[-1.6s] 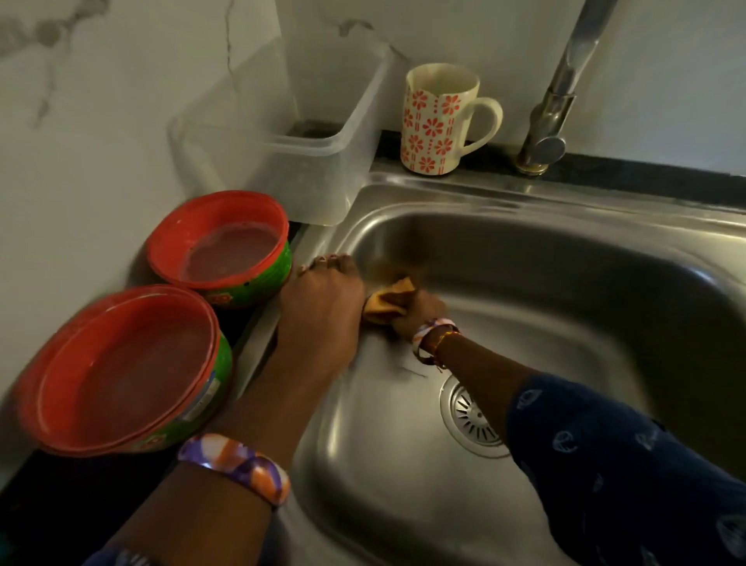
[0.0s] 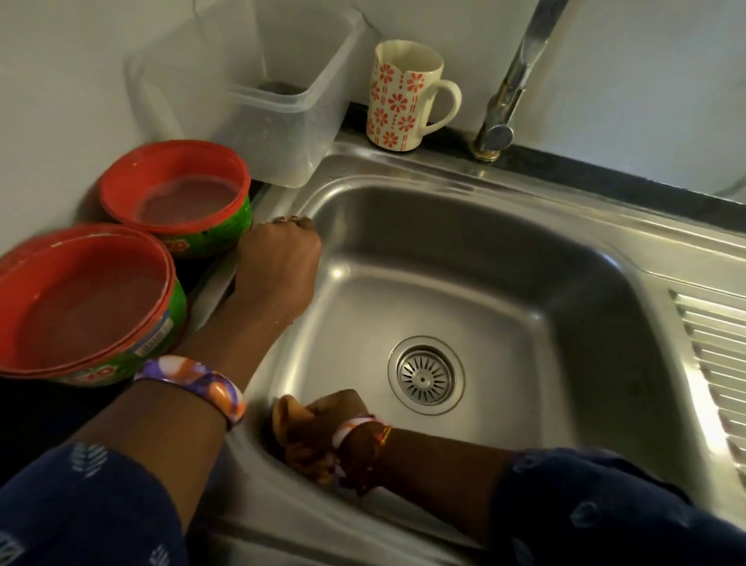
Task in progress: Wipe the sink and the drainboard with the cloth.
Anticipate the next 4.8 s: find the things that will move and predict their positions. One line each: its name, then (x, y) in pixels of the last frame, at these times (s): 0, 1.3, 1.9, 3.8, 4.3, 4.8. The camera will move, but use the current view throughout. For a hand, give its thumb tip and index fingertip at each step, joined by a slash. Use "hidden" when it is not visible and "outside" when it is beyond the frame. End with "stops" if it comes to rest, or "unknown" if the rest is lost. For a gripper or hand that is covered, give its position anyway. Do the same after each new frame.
orange cloth: (291, 425) (346, 160) (352, 168) hidden (360, 263) hidden
left hand: (287, 242)/(294, 222) (288, 233)/(298, 223) (290, 237)/(297, 223) (281, 242)/(299, 226) (270, 258)/(280, 248) (277, 245)/(282, 235)
right hand: (265, 405)/(275, 431) (362, 188)/(366, 177) (369, 181)/(352, 158) unknown

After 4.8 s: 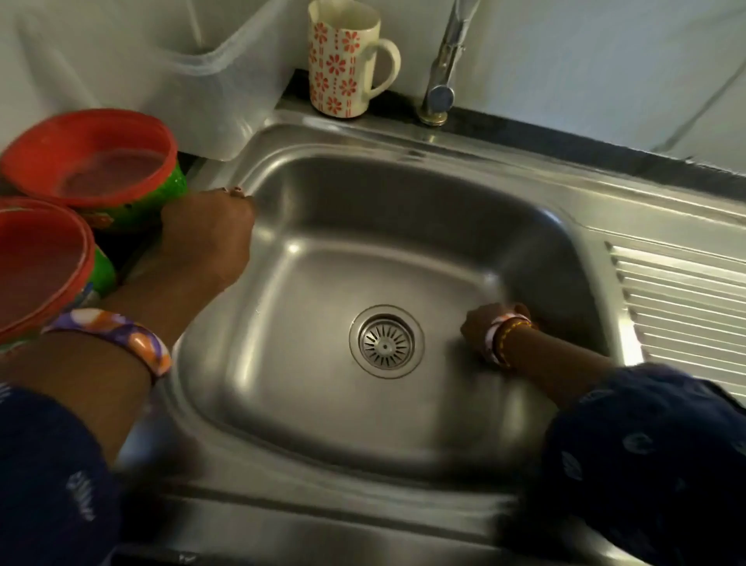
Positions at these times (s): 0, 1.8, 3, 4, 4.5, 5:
orange cloth: hidden (270, 193) (203, 407) (669, 413) (595, 388) (540, 369)
left hand: (222, 220)/(228, 209) (208, 213)/(246, 185) (98, 355)/(140, 357) (450, 485)/(470, 492) (388, 360)/(384, 342) (210, 300)/(198, 263)
right hand: (481, 337)/(476, 324) (268, 182)/(270, 180) (243, 411)/(198, 409) (686, 380)/(661, 418) unknown

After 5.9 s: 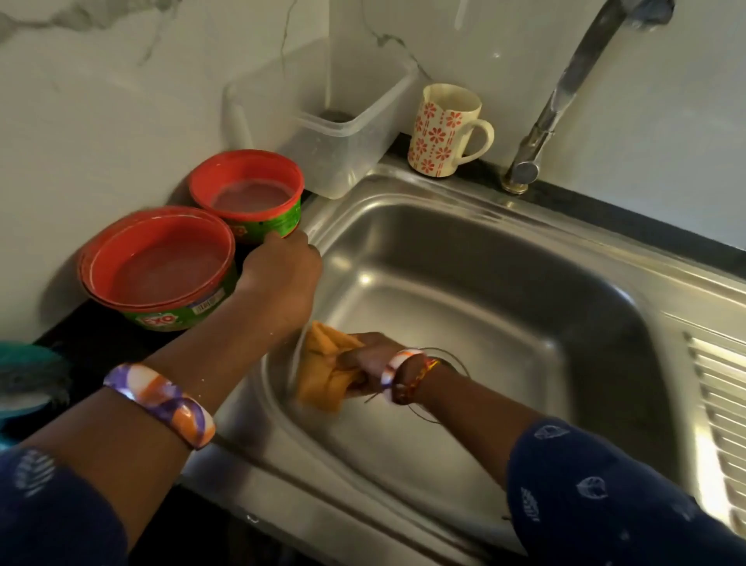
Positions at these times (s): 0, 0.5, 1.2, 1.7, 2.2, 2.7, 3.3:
orange cloth: (325, 366) (397, 331) (380, 286) (306, 375) (355, 255) (389, 204) (443, 209)
left hand: (300, 270)/(306, 247) (318, 267)/(322, 255) (301, 249)/(302, 248) (295, 259)/(308, 245) (305, 251)/(309, 238) (328, 237)/(336, 221) (331, 234)/(336, 218)
right hand: (342, 361)/(335, 355) (403, 331)/(428, 313) (367, 266)/(376, 255) (309, 382)/(294, 363) (356, 269)/(356, 245) (376, 219)/(402, 190) (396, 181)/(390, 179)

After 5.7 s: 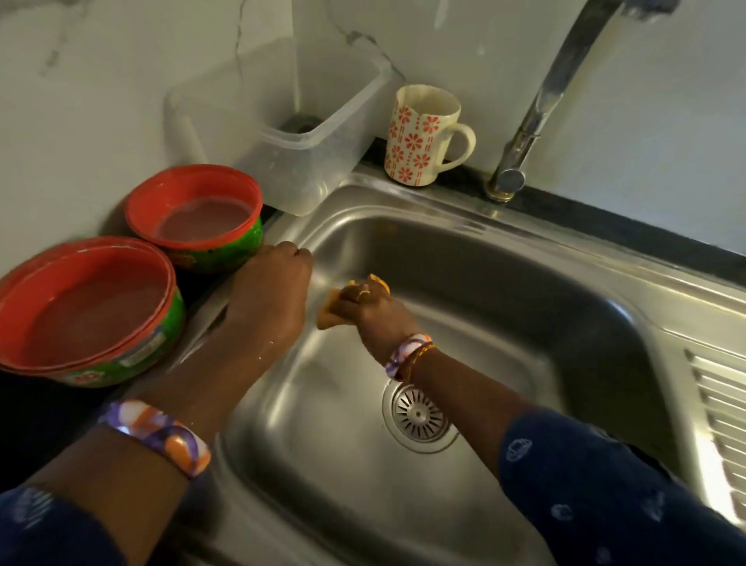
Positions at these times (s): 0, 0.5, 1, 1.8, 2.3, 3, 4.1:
orange cloth: (347, 303) (552, 519) (303, 454) (694, 426) outside hidden (277, 67)
left hand: (287, 279)/(299, 262) (279, 285)/(293, 269) (218, 354)/(243, 334) outside/(680, 443) unknown
right hand: (344, 326)/(325, 321) (469, 507)/(474, 481) (298, 426)/(295, 417) outside unknown

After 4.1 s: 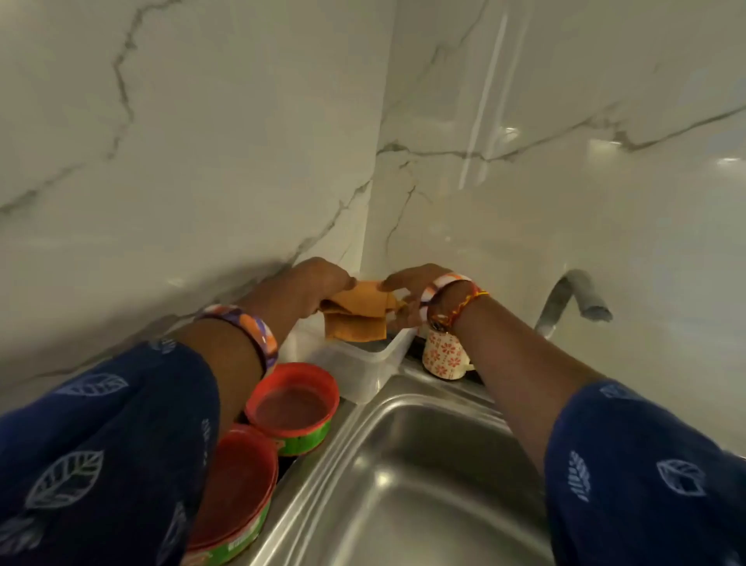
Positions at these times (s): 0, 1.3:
orange cloth: (359, 312) (322, 497)
left hand: (356, 282)/(336, 287) outside
right hand: (381, 288)/(393, 289) outside

